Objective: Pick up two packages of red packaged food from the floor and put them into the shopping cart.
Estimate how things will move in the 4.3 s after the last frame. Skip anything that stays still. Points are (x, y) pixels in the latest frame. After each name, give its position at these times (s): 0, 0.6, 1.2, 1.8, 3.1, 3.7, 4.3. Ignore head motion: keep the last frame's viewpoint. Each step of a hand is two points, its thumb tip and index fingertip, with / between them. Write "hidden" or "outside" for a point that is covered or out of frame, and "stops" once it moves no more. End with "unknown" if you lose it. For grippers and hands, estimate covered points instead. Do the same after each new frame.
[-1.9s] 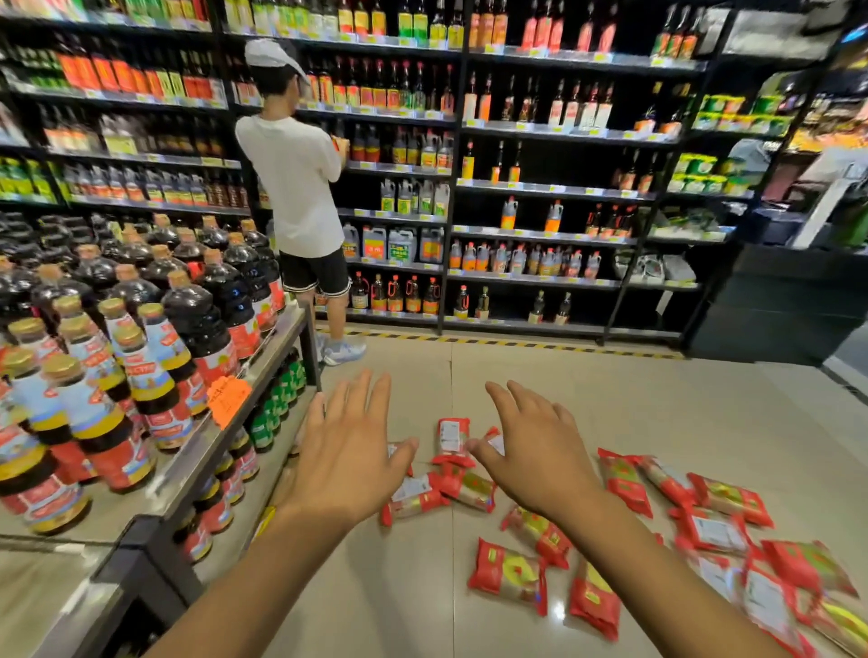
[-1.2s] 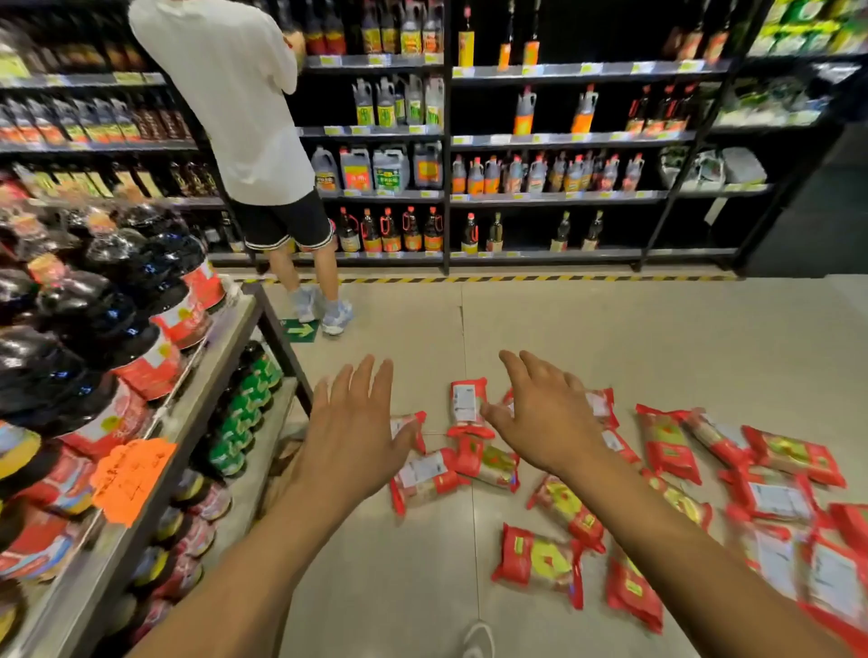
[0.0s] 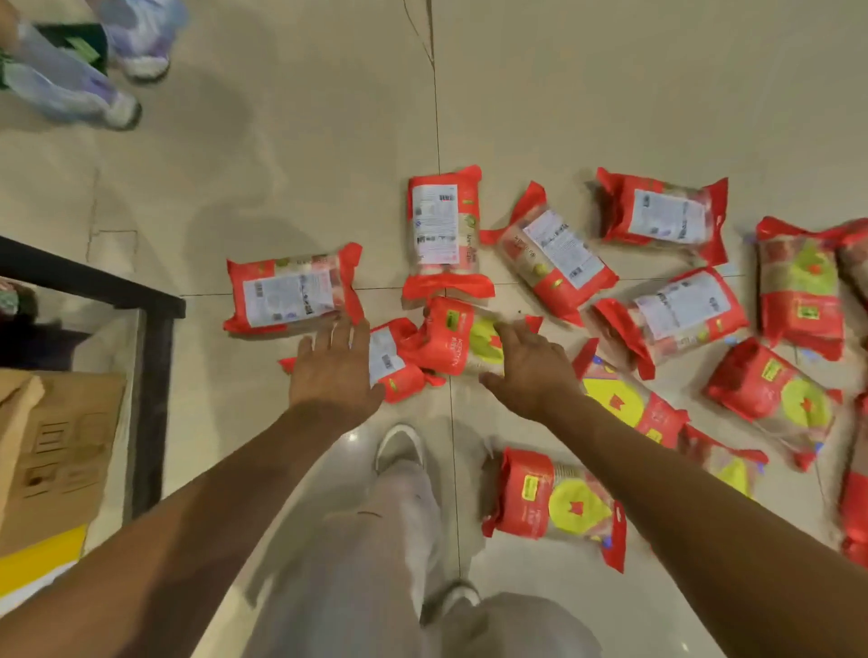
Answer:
red food package with white label: (376, 361) (359, 377) (360, 389) (249, 198) hidden hidden hidden
red food package with yellow emblem: (472, 339) (469, 351) (474, 381) (457, 121) hidden hidden hidden
left hand: (385, 378)/(360, 314) (387, 382)/(364, 332) (377, 396)/(357, 367) (215, 113)/(139, 132) unknown
right hand: (479, 374)/(499, 324) (457, 359)/(459, 295) (454, 376)/(479, 332) (436, 71)/(555, 24) unknown

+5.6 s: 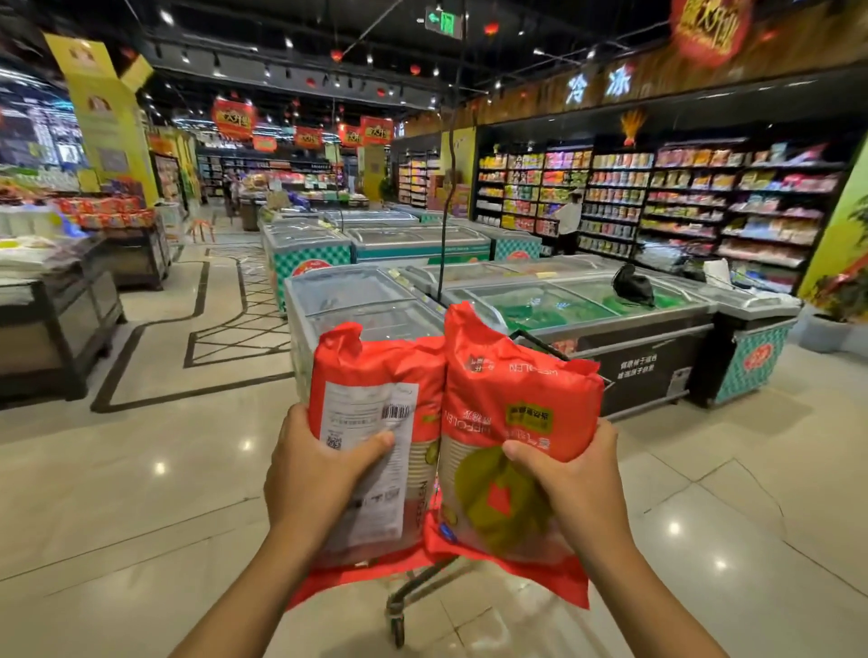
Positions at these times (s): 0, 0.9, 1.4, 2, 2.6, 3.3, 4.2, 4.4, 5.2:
red food package with white label: (373, 454) (431, 334) (411, 374) (403, 442) (396, 466) (402, 445) (402, 445) (402, 445) hidden
red food package with yellow emblem: (513, 452) (491, 333) (476, 357) (438, 422) (432, 446) (439, 434) (439, 434) hidden hidden
left hand: (395, 439)/(338, 415) (433, 335)/(405, 332) (409, 365)/(383, 373) (404, 428)/(383, 437) (391, 449)/(378, 461) (443, 346)/(424, 332) (379, 311)/(346, 293) (329, 317)/(290, 297) outside
right hand: (494, 447)/(559, 419) (486, 340)/(509, 331) (473, 352)/(486, 357) (434, 411)/(448, 415) (438, 437)/(450, 429) (452, 339)/(454, 324) (383, 306)/(376, 283) (334, 314)/(324, 289) outside

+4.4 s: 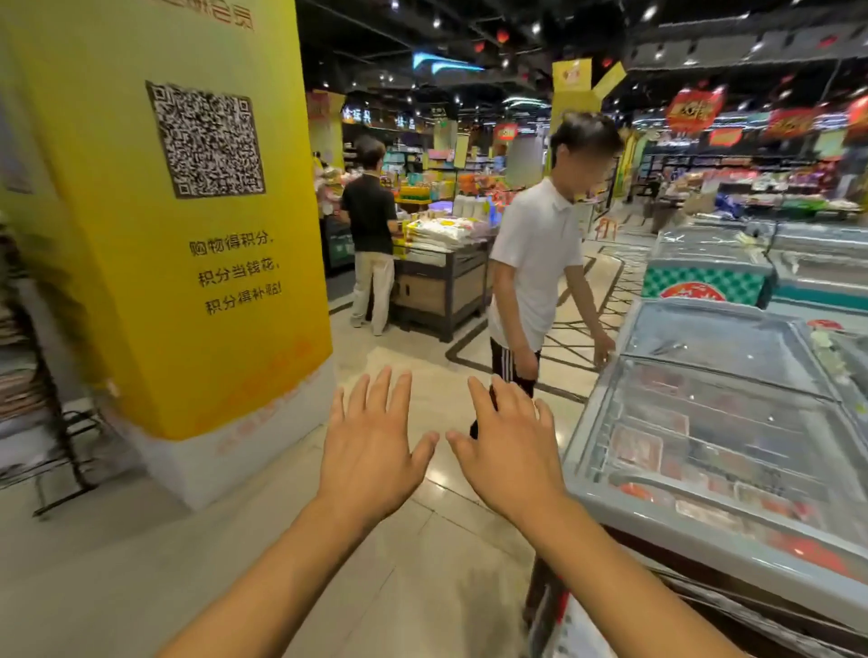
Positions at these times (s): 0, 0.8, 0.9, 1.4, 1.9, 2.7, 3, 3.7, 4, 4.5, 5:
left hand: (437, 421)/(404, 361) (9, 437)/outside outside outside outside unknown
right hand: (448, 420)/(472, 367) (37, 425)/(64, 369) outside/(20, 377) outside outside unknown

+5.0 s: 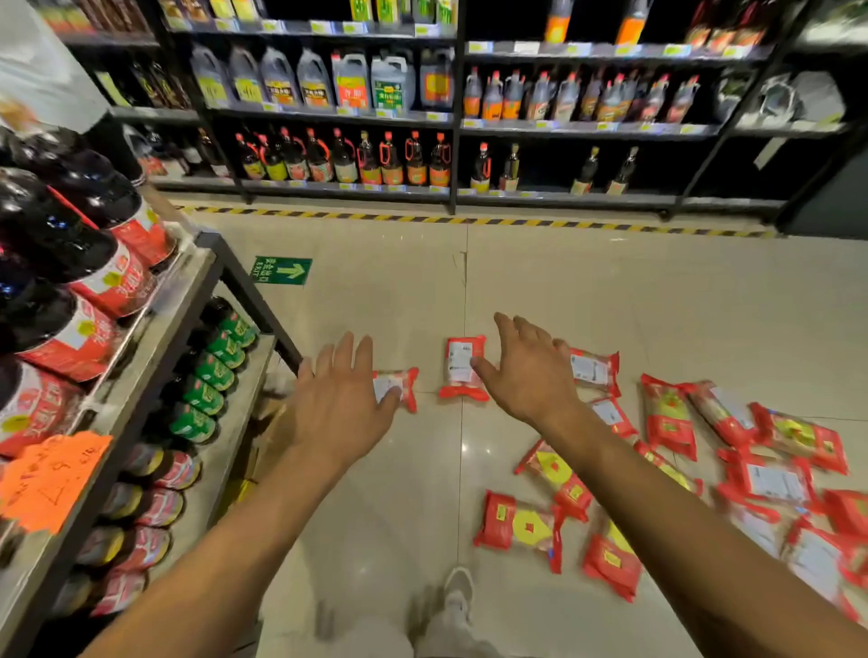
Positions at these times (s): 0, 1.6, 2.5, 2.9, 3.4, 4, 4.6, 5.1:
red food package with white label: (391, 388) (383, 385) (362, 294) (267, 149) outside outside hidden hidden
red food package with white label: (464, 368) (463, 366) (426, 285) (367, 144) outside outside hidden hidden
left hand: (395, 385)/(361, 336) (392, 379)/(386, 395) (369, 298)/(344, 295) (279, 159)/(229, 147) outside unknown
right hand: (476, 353)/(500, 314) (456, 363)/(472, 358) (417, 285)/(436, 272) (350, 139)/(379, 116) outside outside unknown

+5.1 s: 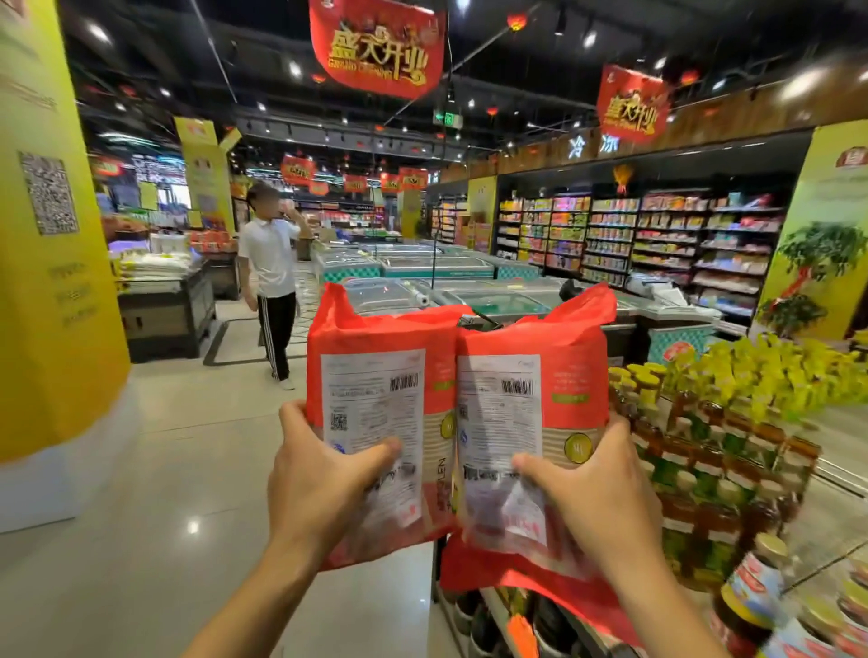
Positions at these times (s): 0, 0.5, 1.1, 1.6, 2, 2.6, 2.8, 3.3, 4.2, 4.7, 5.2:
red food package with white label: (384, 423) (341, 373) (375, 318) (363, 310) (346, 288) (365, 277) (372, 275) (385, 272) (396, 308) (407, 338) (409, 354)
red food package with white label: (530, 441) (447, 386) (440, 320) (414, 311) (388, 291) (398, 283) (404, 278) (416, 278) (425, 300) (430, 335) (432, 355)
left hand: (404, 446)/(336, 409) (357, 392)/(301, 372) (375, 336)/(341, 315) (365, 324)/(337, 312) (351, 300)/(329, 291) (369, 287)/(351, 279) (374, 285)/(359, 277) (386, 279)/(372, 275) (397, 311)/(387, 310) (410, 336)/(400, 344) (410, 353)/(401, 356)
right hand: (514, 453)/(578, 434) (438, 399)/(485, 385) (430, 337)/(459, 328) (410, 325)/(434, 316) (387, 303)/(409, 296) (397, 292)/(414, 287) (402, 288)/(418, 283) (416, 286)/(429, 281) (424, 303)/(432, 301) (429, 333)/(438, 335) (433, 353)/(440, 352)

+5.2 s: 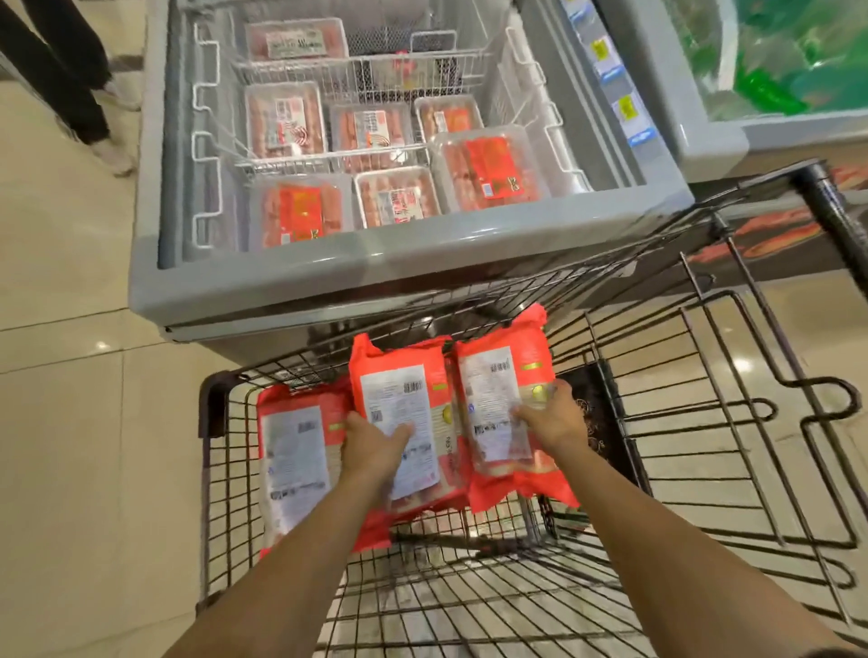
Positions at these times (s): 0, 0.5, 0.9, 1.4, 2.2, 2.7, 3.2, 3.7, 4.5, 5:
red food package with white label: (407, 427) (389, 471) (389, 471) hidden hidden hidden hidden hidden hidden hidden
red food package with white label: (507, 407) (504, 477) (504, 477) hidden hidden hidden hidden hidden hidden hidden
left hand: (409, 425)/(371, 419) (380, 435)/(335, 365) outside unknown
right hand: (512, 413)/(542, 394) (449, 415)/(477, 357) outside unknown

